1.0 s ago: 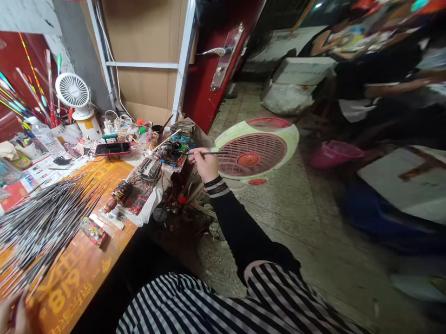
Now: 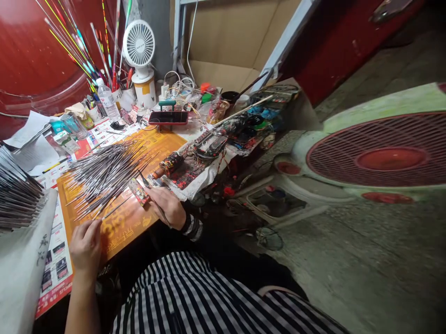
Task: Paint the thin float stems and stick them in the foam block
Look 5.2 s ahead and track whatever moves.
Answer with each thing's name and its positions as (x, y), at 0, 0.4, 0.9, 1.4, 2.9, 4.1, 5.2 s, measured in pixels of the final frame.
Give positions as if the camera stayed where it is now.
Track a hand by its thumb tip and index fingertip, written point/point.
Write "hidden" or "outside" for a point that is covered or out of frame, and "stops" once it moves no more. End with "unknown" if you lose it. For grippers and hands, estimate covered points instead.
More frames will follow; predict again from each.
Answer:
thin dark paintbrush: (153, 199) (152, 198) (159, 229) (159, 230) (134, 251) (135, 251) (140, 260)
thin dark float stem: (116, 208) (116, 209) (118, 210) (117, 211) (119, 214) (119, 215) (2, 233)
left hand: (99, 225)/(101, 219) (101, 226)/(102, 219) (104, 225)/(106, 220) (104, 225)/(106, 221) (106, 228)/(109, 224) (105, 228)/(109, 224) (21, 246)/(23, 243)
right hand: (153, 203)/(146, 189) (150, 201)/(143, 186) (154, 224)/(146, 216) (152, 224)/(143, 217) (134, 250)/(120, 244) (135, 250)/(121, 245) (138, 256)/(124, 256)

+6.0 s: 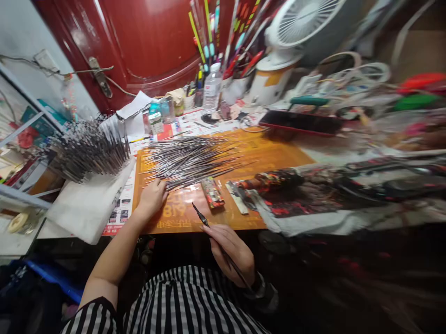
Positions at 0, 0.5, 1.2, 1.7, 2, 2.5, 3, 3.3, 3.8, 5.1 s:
thin dark paintbrush: (221, 247) (290, 236) (235, 194) (238, 196) (232, 229) (227, 232) (228, 231) (220, 235) (190, 232) (189, 232)
left hand: (167, 191)/(167, 188) (161, 182)/(161, 183) (166, 195)/(169, 191) (165, 196)/(169, 192) (167, 198)/(169, 194) (167, 198)/(169, 195) (167, 197)/(169, 194) (168, 197)/(169, 195) stops
right hand: (213, 240)/(205, 228) (275, 226)/(271, 210) (230, 197)/(230, 179) (234, 199)/(234, 181) (224, 224)/(218, 210) (220, 224)/(214, 209) (220, 222)/(217, 208) (212, 228)/(210, 215) (188, 232)/(181, 219) (187, 232)/(181, 218)

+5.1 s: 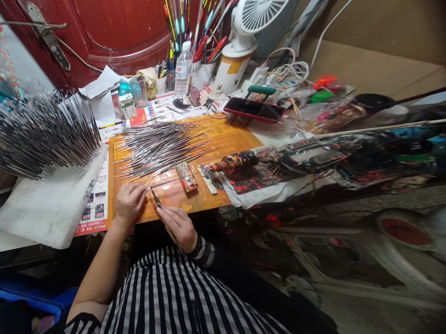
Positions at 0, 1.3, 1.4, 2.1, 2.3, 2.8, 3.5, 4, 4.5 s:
thin dark paintbrush: (167, 221) (177, 234) (175, 232) (230, 213) (242, 212) (211, 182) (210, 181) (202, 214) (201, 215)
thin dark float stem: (161, 184) (64, 161) hidden hidden hidden hidden hidden hidden hidden
left hand: (145, 191)/(147, 188) (78, 175)/(79, 176) (79, 175)/(79, 175) (154, 174)/(155, 176) (149, 171)/(148, 175) (142, 187)/(143, 184) stops
right hand: (165, 220)/(159, 209) (168, 226)/(163, 221) (167, 226)/(162, 220) (221, 207)/(215, 198) (230, 204)/(225, 195) (206, 184)/(207, 168) (205, 183)/(207, 166) (195, 209)/(194, 198) (193, 208)/(191, 196)

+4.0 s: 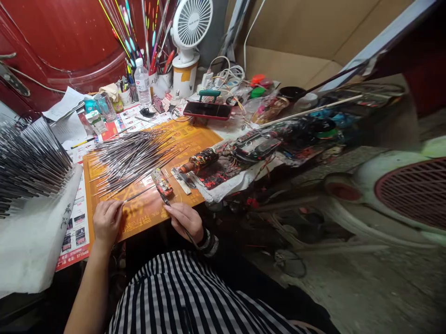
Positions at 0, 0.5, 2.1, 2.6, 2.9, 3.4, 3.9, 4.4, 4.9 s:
thin dark paintbrush: (178, 221) (178, 221) (233, 213) (415, 134) (388, 134) (375, 149) (267, 205) (149, 236) (149, 236)
right hand: (173, 216)/(167, 207) (171, 216)/(165, 206) (225, 210)/(219, 199) (394, 116)/(358, 125) (365, 121)/(342, 127) (348, 138)/(338, 139) (266, 206)/(251, 192) (148, 235)/(138, 227) (148, 235)/(136, 227)

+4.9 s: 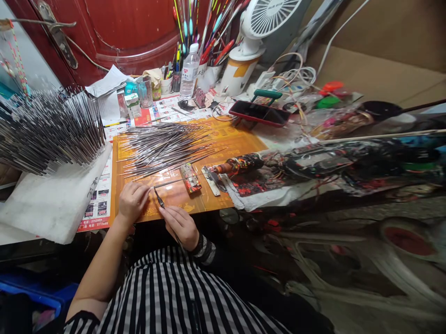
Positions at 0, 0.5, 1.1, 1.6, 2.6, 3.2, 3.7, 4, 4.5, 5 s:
thin dark paintbrush: (171, 221) (171, 221) (171, 222) (175, 233) (176, 234) (201, 227) (224, 214) (227, 197) (211, 182) (214, 208)
thin dark float stem: (166, 184) (165, 184) (165, 184) (137, 182) (67, 158) hidden hidden hidden hidden hidden
thin dark float stem: hidden hidden hidden hidden hidden hidden (148, 176) (160, 179) (164, 177) (165, 179)
left hand: (149, 191)/(150, 190) (149, 191)/(151, 190) (149, 191)/(151, 190) (124, 188)/(126, 188) (78, 175)/(80, 175) (143, 187)/(142, 183) (134, 184)/(135, 184) (144, 187)/(146, 183) (145, 186)/(149, 181) (147, 187)/(150, 182)
right hand: (167, 220)/(160, 209) (166, 220)/(160, 209) (167, 221)/(162, 211) (170, 226)/(164, 222) (169, 225)/(164, 220) (191, 218)/(188, 210) (214, 208)/(213, 197) (218, 194)/(217, 180) (207, 184)/(210, 167) (206, 200)/(206, 187)

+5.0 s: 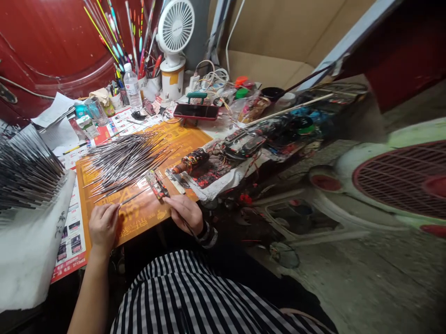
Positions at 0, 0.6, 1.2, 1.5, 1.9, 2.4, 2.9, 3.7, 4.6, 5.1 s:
thin dark paintbrush: (178, 213) (172, 222) (173, 222) (171, 226) (147, 241) (145, 238) (144, 237) (145, 238) (151, 251) (151, 251)
thin dark float stem: (133, 197) (132, 198) (132, 198) (133, 198) (134, 200) (134, 201) (134, 201) (134, 201) (47, 207) (58, 197)
left hand: (118, 210)/(119, 205) (117, 211)/(119, 206) (117, 211)/(119, 206) (118, 211)/(119, 207) (119, 213)/(120, 209) (119, 213)/(121, 211) (119, 213)/(122, 210) (119, 213)/(121, 211) (48, 219)/(48, 220) (57, 214)/(57, 213)
right hand: (172, 208)/(165, 197) (166, 217)/(158, 207) (166, 214)/(159, 205) (165, 221)/(157, 212) (145, 241)/(134, 233) (143, 238)/(132, 231) (143, 239)/(132, 230) (143, 239)/(131, 231) (147, 245)/(137, 243) (147, 244)/(136, 242)

